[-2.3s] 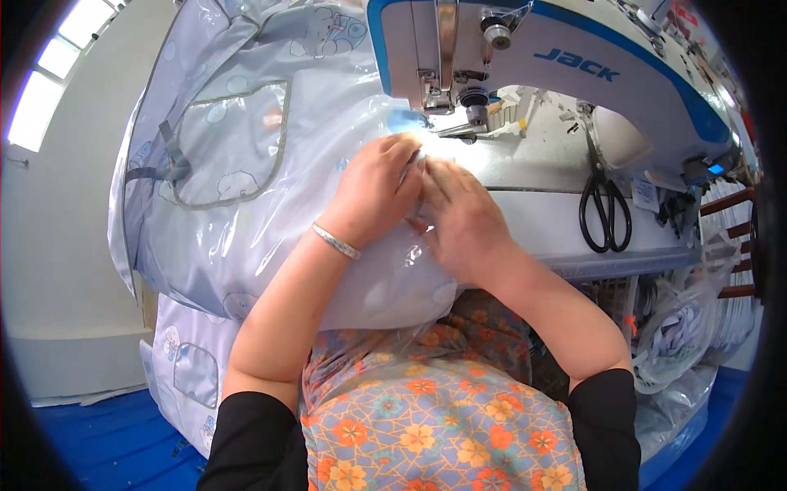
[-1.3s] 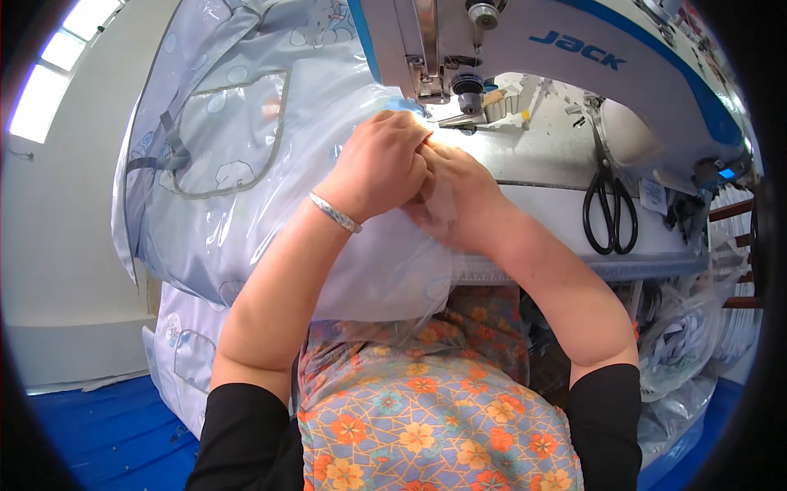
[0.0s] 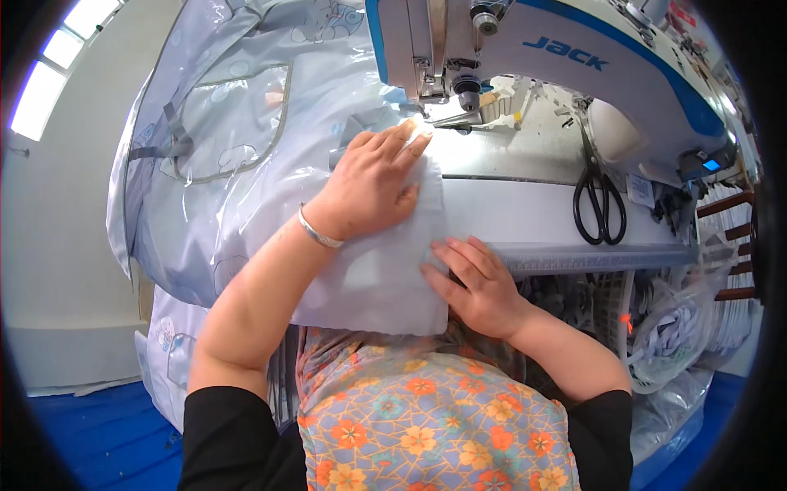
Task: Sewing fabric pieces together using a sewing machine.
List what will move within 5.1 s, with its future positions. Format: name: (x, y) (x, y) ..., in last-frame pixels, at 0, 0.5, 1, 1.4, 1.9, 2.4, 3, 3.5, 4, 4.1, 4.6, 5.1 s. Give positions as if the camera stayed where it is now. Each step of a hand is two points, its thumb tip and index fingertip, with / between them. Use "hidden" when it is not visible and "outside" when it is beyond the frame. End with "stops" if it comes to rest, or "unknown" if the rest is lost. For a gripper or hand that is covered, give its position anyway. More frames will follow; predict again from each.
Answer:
pale blue puppy-print fabric cover: (283, 172) (283, 172) (276, 156) (268, 151) (263, 143) (260, 153) (246, 139) (241, 129) (253, 127) (258, 138) (274, 189) (276, 192)
left hand: (410, 183)/(425, 140) (423, 192)/(431, 155) (420, 197)/(428, 164) (416, 203)/(423, 166) (404, 198)/(415, 168) (398, 202)/(417, 183) (387, 164)/(402, 148) (258, 200)/(270, 162) (265, 248)/(289, 227) (294, 291)/(316, 271) (413, 147)/(404, 141) (406, 149)/(399, 139)
right hand: (449, 286)/(430, 266) (446, 292)/(429, 268) (442, 279)/(421, 252) (434, 262)/(418, 237) (427, 241)/(413, 205) (451, 196)/(436, 180) (440, 169)/(419, 152) (442, 171)/(429, 163) (445, 178)/(434, 162) (436, 198)/(423, 175) (432, 261)/(417, 249) (435, 267)/(421, 259)

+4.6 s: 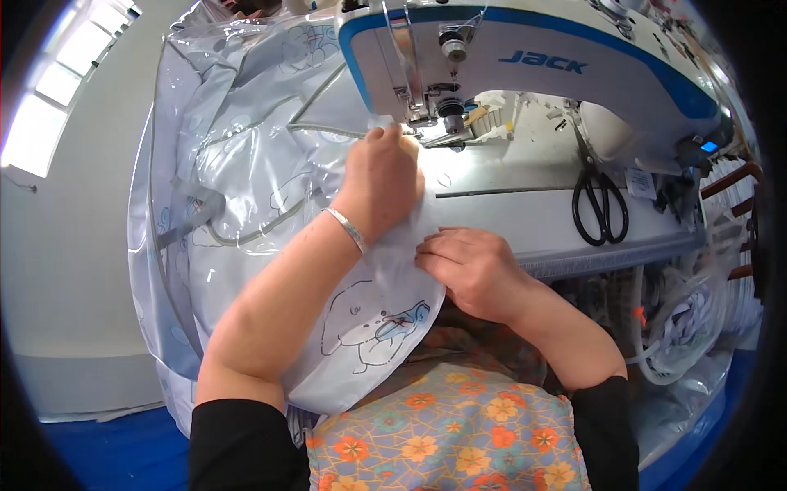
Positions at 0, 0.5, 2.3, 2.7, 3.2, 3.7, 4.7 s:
pale blue puppy-print fabric cover: (283, 209) (284, 212) (267, 236) (276, 247) (270, 224) (265, 200) (268, 196)
left hand: (414, 162)/(404, 156) (407, 164)/(400, 155) (404, 210)/(419, 193) (393, 231)/(393, 203) (409, 229)/(416, 188) (413, 200)/(416, 170) (319, 296)/(322, 248)
right hand: (438, 270)/(423, 259) (443, 276)/(428, 269) (358, 369)/(330, 353) (418, 372)/(402, 363) (415, 333)/(399, 321) (426, 301)/(404, 287) (445, 253)/(422, 246)

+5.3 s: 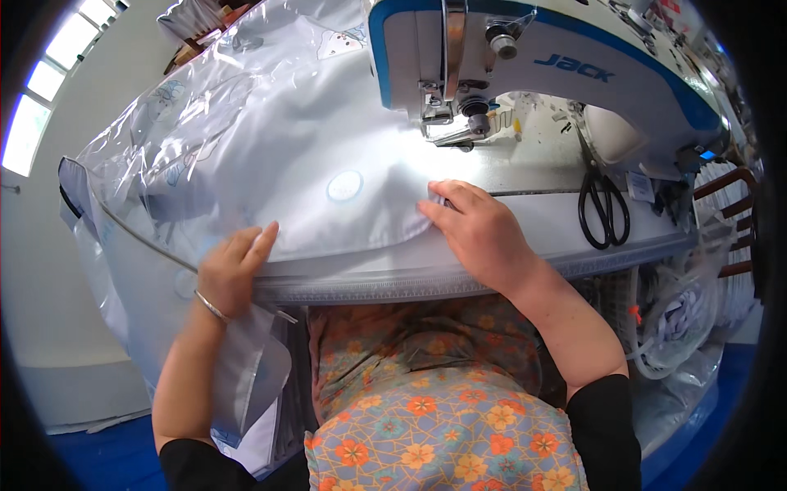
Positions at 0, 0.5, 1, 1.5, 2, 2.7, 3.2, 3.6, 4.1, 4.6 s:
pale blue puppy-print fabric cover: (246, 184) (248, 202) (256, 215) (235, 249) (201, 247) (262, 284) (270, 293) (274, 263) (288, 232) (285, 230)
left hand: (252, 256)/(269, 227) (276, 263)/(295, 229) (400, 276)/(396, 272) (389, 274)/(396, 243) unknown
right hand: (446, 221)/(427, 204) (428, 195)/(418, 169) (443, 207)/(428, 185) (432, 198)/(417, 179) (234, 282)/(227, 275) (382, 440)/(358, 435) (431, 385)/(420, 383) (429, 344)/(419, 345) (647, 223)/(654, 210) (675, 224)/(681, 205)

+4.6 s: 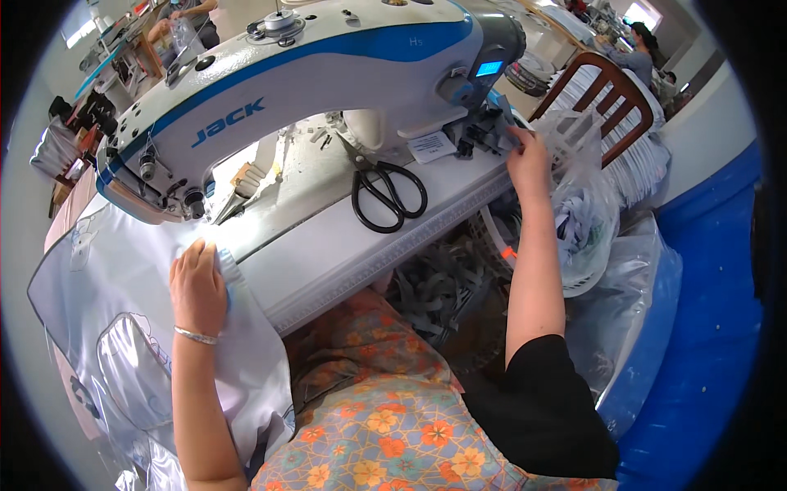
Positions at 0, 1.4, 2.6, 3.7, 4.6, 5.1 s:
pale blue puppy-print fabric cover: (154, 338) (157, 366) (152, 357) (150, 355) (191, 369) (161, 387)
grey strap with black buckle: (507, 133) (264, 281) (200, 224) (175, 246) (172, 243) hidden
left hand: (208, 271)/(208, 245) (270, 266)/(284, 269) (211, 251)/(215, 235) (219, 260)/(216, 242) outside unknown
right hand: (513, 150)/(512, 130) (286, 262)/(289, 261) (239, 227)/(233, 227) (266, 233)/(253, 224) (307, 366)/(273, 372) (283, 307)/(247, 309)

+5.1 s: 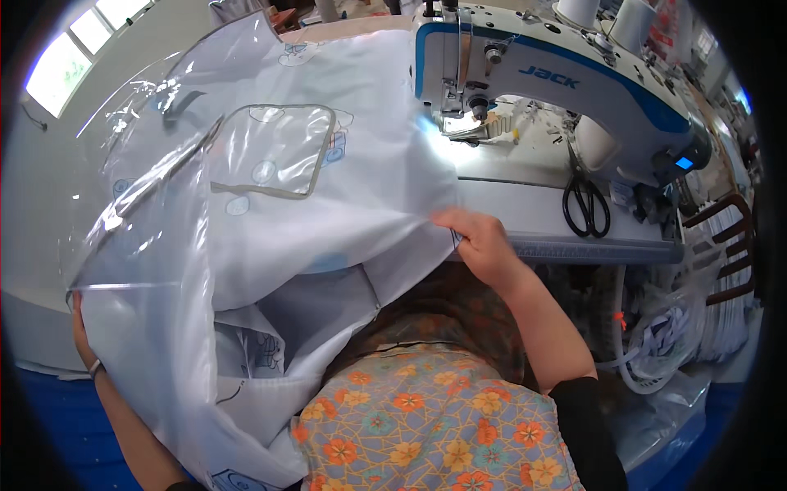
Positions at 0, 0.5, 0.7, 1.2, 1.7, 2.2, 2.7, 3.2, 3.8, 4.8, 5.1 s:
pale blue puppy-print fabric cover: (271, 233) (256, 214) (239, 212) (255, 222) (287, 225) (302, 194) (309, 156) (319, 190) (324, 182) (329, 183) (334, 172)
left hand: (75, 297)/(90, 288) (59, 249)/(72, 242) (68, 219)/(81, 216) (79, 176)/(94, 172) (80, 132)/(94, 128) (84, 79)/(94, 79) (85, 84)/(93, 82) (496, 473)/(523, 442) (526, 455)/(528, 426) (541, 446)/(551, 436) (544, 481)/(556, 464)
right hand: (461, 237)/(432, 219) (445, 194)/(425, 178) (404, 259)/(390, 242) (410, 297)/(405, 291) (444, 255)/(437, 243) (461, 211)/(452, 194) (449, 178)/(435, 168) (453, 171)/(441, 159) stops

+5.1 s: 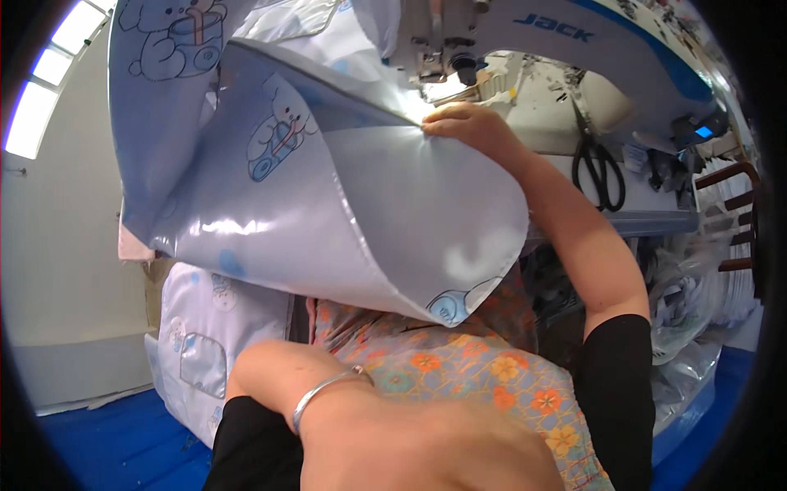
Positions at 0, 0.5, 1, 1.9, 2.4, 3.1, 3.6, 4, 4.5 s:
pale blue puppy-print fabric cover: (301, 166) (292, 165) (300, 161) (300, 154) (294, 136) (288, 111) (284, 98) (282, 120) (303, 124)
left hand: outside (471, 204)/(488, 175) (423, 157)/(426, 131) (431, 149)/(424, 118) (432, 180)/(435, 143) (292, 201)/(314, 178) (288, 168)/(309, 141) (321, 228)/(327, 204) (431, 244)/(431, 235)
right hand: (442, 139)/(424, 132) (446, 144)/(429, 133) (454, 147)/(436, 138) (458, 139)/(446, 132) (451, 145)/(430, 130) (449, 152)/(431, 138) (440, 151)/(427, 137) (433, 151)/(420, 124) (449, 157)/(430, 134)

